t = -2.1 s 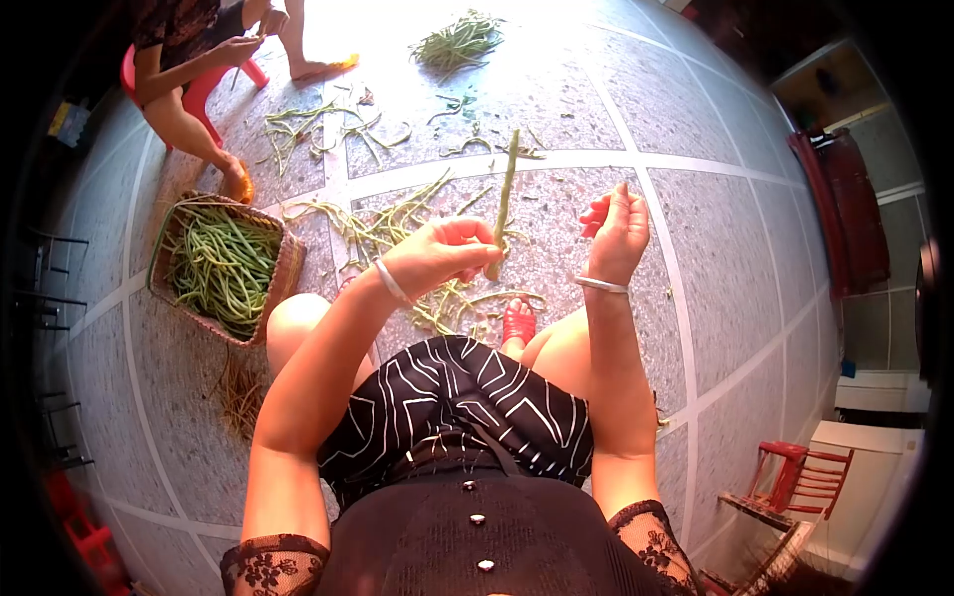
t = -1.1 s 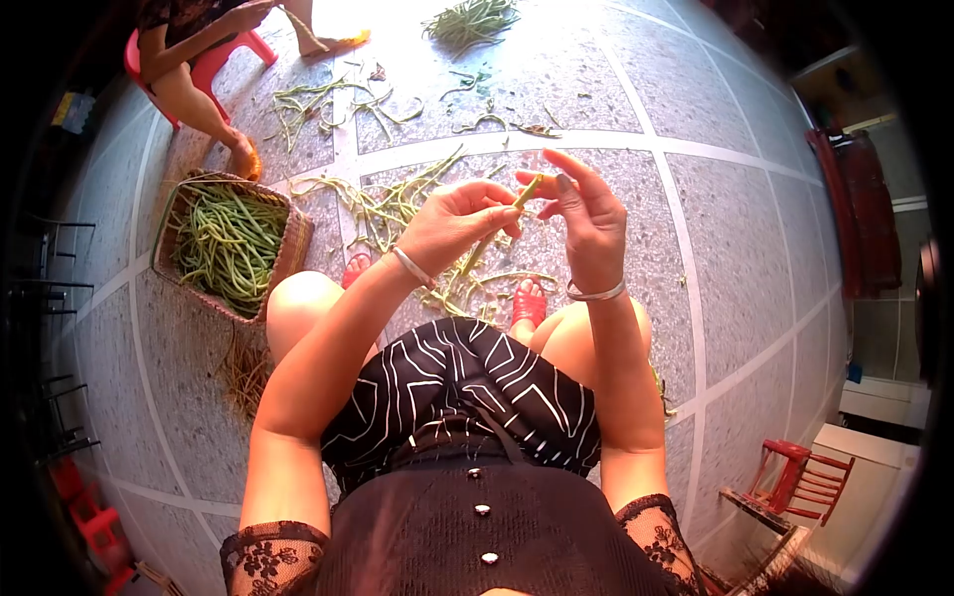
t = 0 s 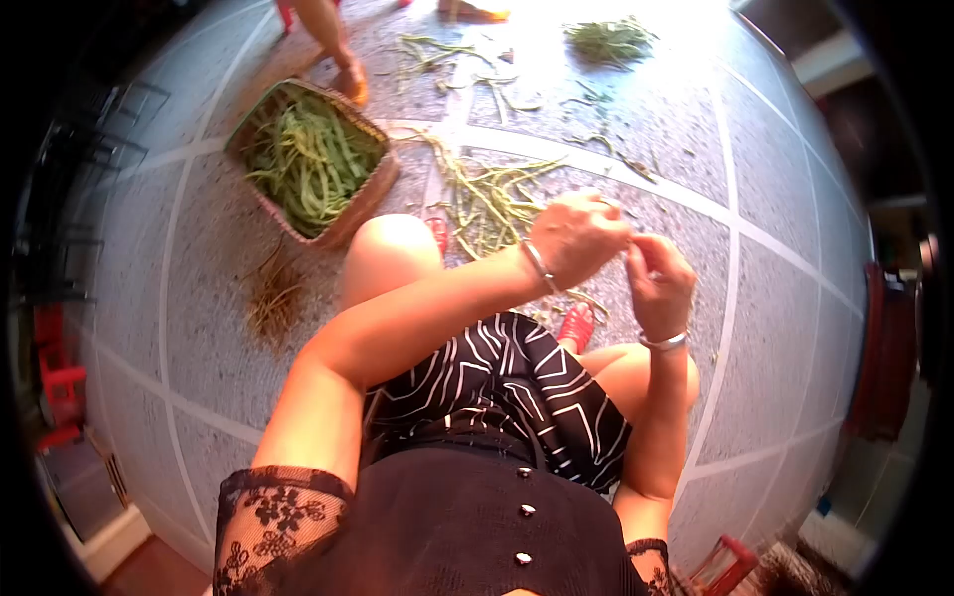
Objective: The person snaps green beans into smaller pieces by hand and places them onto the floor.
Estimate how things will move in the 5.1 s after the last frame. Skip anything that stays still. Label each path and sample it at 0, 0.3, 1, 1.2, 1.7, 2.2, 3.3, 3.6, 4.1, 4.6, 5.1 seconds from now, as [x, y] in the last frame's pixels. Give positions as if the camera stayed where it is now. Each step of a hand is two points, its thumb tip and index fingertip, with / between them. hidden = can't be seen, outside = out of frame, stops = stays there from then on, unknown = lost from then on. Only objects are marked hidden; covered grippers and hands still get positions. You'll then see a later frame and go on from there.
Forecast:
tangled pile of pale beans: [492, 201] [492, 201] [492, 201] [492, 201] [492, 201] [492, 201] [492, 201] [492, 201] [526, 184] stops
left hand: [621, 243]/[614, 241] [628, 240]/[620, 240] [579, 115]/[582, 119] [422, 56]/[420, 50] [373, 308]/[372, 308] [291, 265]/[299, 260] [385, 218]/[392, 219] [414, 212]/[422, 216] [431, 224]/[434, 227] [450, 222]/[452, 225] [454, 220]/[457, 225]
right hand: [639, 249]/[640, 241] [646, 238]/[641, 230] [629, 237]/[622, 231] [620, 246]/[618, 239] [639, 256]/[638, 239] [644, 307]/[649, 302] [514, 319]/[506, 312] [474, 342]/[467, 333] [537, 234]/[537, 230] [498, 174]/[499, 173] [488, 175]/[493, 175]

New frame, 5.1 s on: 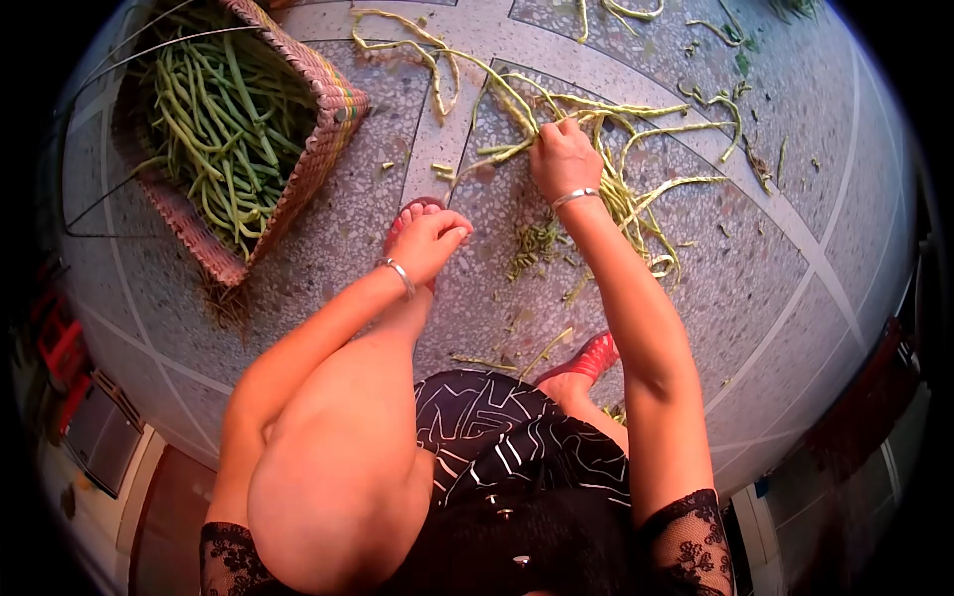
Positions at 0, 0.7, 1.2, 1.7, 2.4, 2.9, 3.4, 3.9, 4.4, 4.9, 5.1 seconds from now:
slender pale bean: [514, 101] [453, 230] [464, 227] [473, 226] [443, 264] [474, 255] [457, 264] [423, 280] stops
long pale bean: hidden [496, 126] [496, 126] [496, 126] [496, 126] [496, 126] [496, 126] [496, 126] [512, 153] [470, 243] [484, 222]
left hand: [461, 230]/[466, 232] [458, 168]/[469, 167] [497, 231]/[500, 251] [480, 215]/[498, 233] [429, 237]/[458, 266] [445, 192]/[467, 190] [450, 206]/[468, 202] [454, 215]/[460, 216] [445, 211]/[457, 216] [438, 211]/[453, 215] [436, 211]/[451, 215]
right hand: [538, 139]/[546, 140] [471, 299]/[474, 291] [482, 207]/[482, 200] [500, 212]/[493, 222] [489, 221]/[456, 231] [480, 270]/[454, 269] [481, 280]/[469, 270] [564, 184]/[562, 169] [550, 206]/[553, 202] [526, 216]/[526, 203] [514, 172]/[508, 156]

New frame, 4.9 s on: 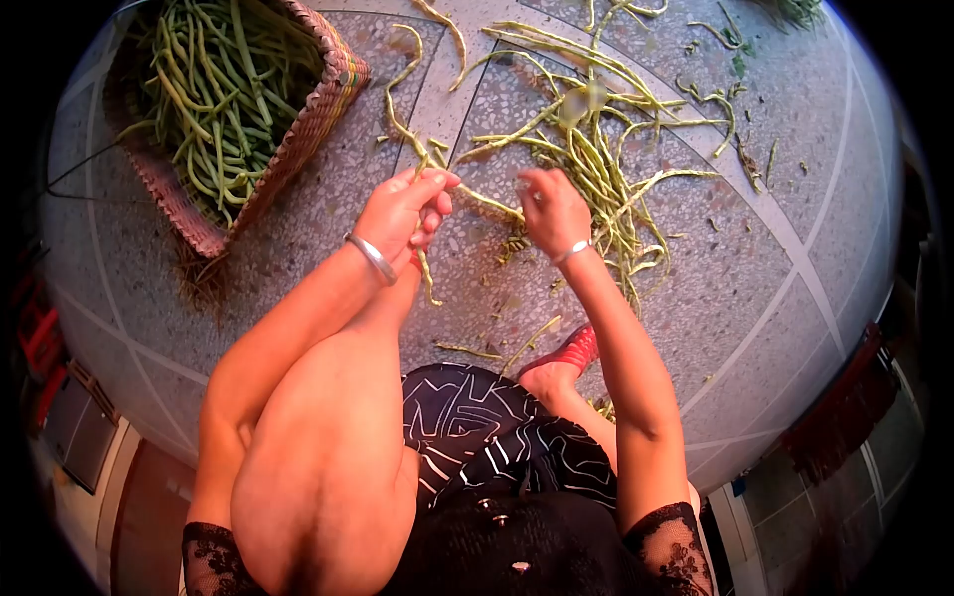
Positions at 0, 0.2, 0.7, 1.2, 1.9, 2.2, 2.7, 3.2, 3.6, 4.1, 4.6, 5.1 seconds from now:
slender pale bean: [422, 256] [419, 251] [420, 251] [466, 206] [485, 259] [472, 232] [427, 184] [427, 165] [420, 166] [412, 171] [412, 174] [440, 166]
long pale bean: [484, 200] [506, 173] stops
yellow-green bean: [514, 139] [501, 143] [541, 177] [521, 248] [502, 228] [496, 225] [567, 194] [556, 192] [461, 233] [424, 243] [425, 251] [440, 247]
long curved green bean: hidden hidden hidden hidden hidden hidden hidden hidden [528, 148] [530, 148] [561, 244] [540, 256]
left hand: [439, 179]/[454, 185] [437, 179]/[453, 184] [441, 179]/[454, 184] [499, 215]/[510, 191] [480, 236]/[488, 229] [488, 222]/[484, 219] [448, 183]/[453, 190] [463, 157]/[482, 162] [453, 168]/[474, 176] [449, 171]/[462, 181] [453, 178]/[466, 185] [476, 170]/[489, 170]
right hand: [524, 194]/[525, 181] [513, 151]/[509, 134] [539, 181]/[541, 177] [522, 218]/[506, 216] [502, 243]/[510, 241] [501, 232]/[503, 226] [648, 189]/[635, 172] [644, 217]/[634, 199] [528, 246]/[511, 232] [541, 158]/[540, 145] [575, 180]/[563, 174] [529, 206]/[507, 209]

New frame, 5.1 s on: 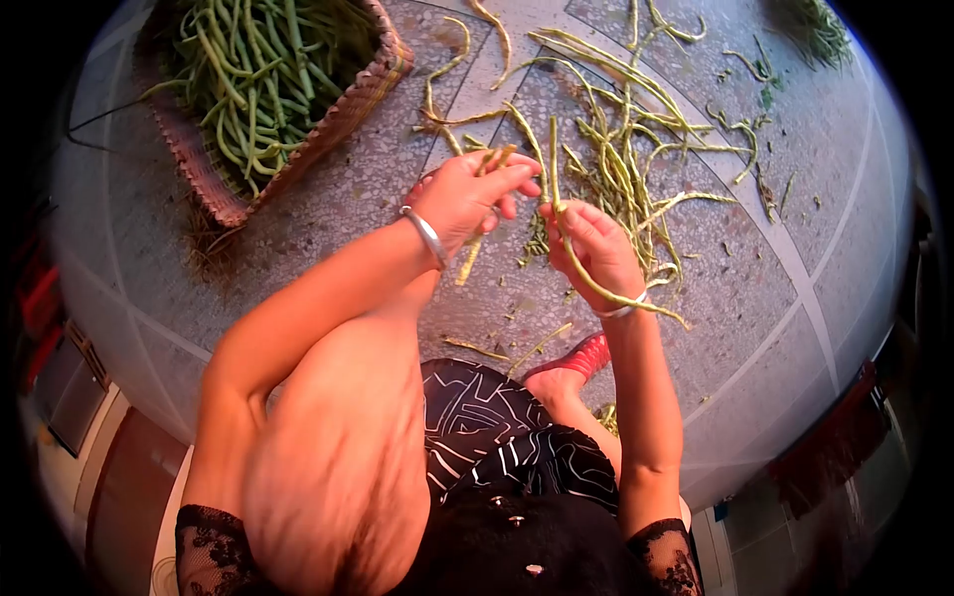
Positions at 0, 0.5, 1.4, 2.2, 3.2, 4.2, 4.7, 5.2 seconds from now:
slender pale bean: [484, 161] [487, 172] [419, 144] hidden hidden hidden hidden hidden
yellow-green bean: [477, 241] [465, 252] [457, 229] [481, 233] hidden hidden hidden hidden
long curved green bean: [575, 261] [517, 277] [526, 208] [516, 214] [508, 199] [474, 161] [427, 103] [486, 233]
small bunch of long pale beans: [608, 66] [608, 66] [608, 66] [608, 66] [622, 106] [612, 122] stops
curled green bean: hidden hidden hidden [705, 35] [705, 35] outside [465, 40] [729, 545]
left hand: [521, 170]/[531, 172] [529, 185]/[530, 190] [461, 136]/[473, 150] [496, 152]/[508, 176] [515, 147]/[520, 159] [464, 121]/[479, 133] [479, 99]/[500, 94] [507, 137]/[552, 139]
right hand: [567, 211]/[545, 211] [550, 168]/[537, 166] [630, 203]/[621, 202] [526, 240]/[524, 230] [616, 96]/[616, 97] outside [531, 179]/[520, 159] [658, 335]/[664, 314]

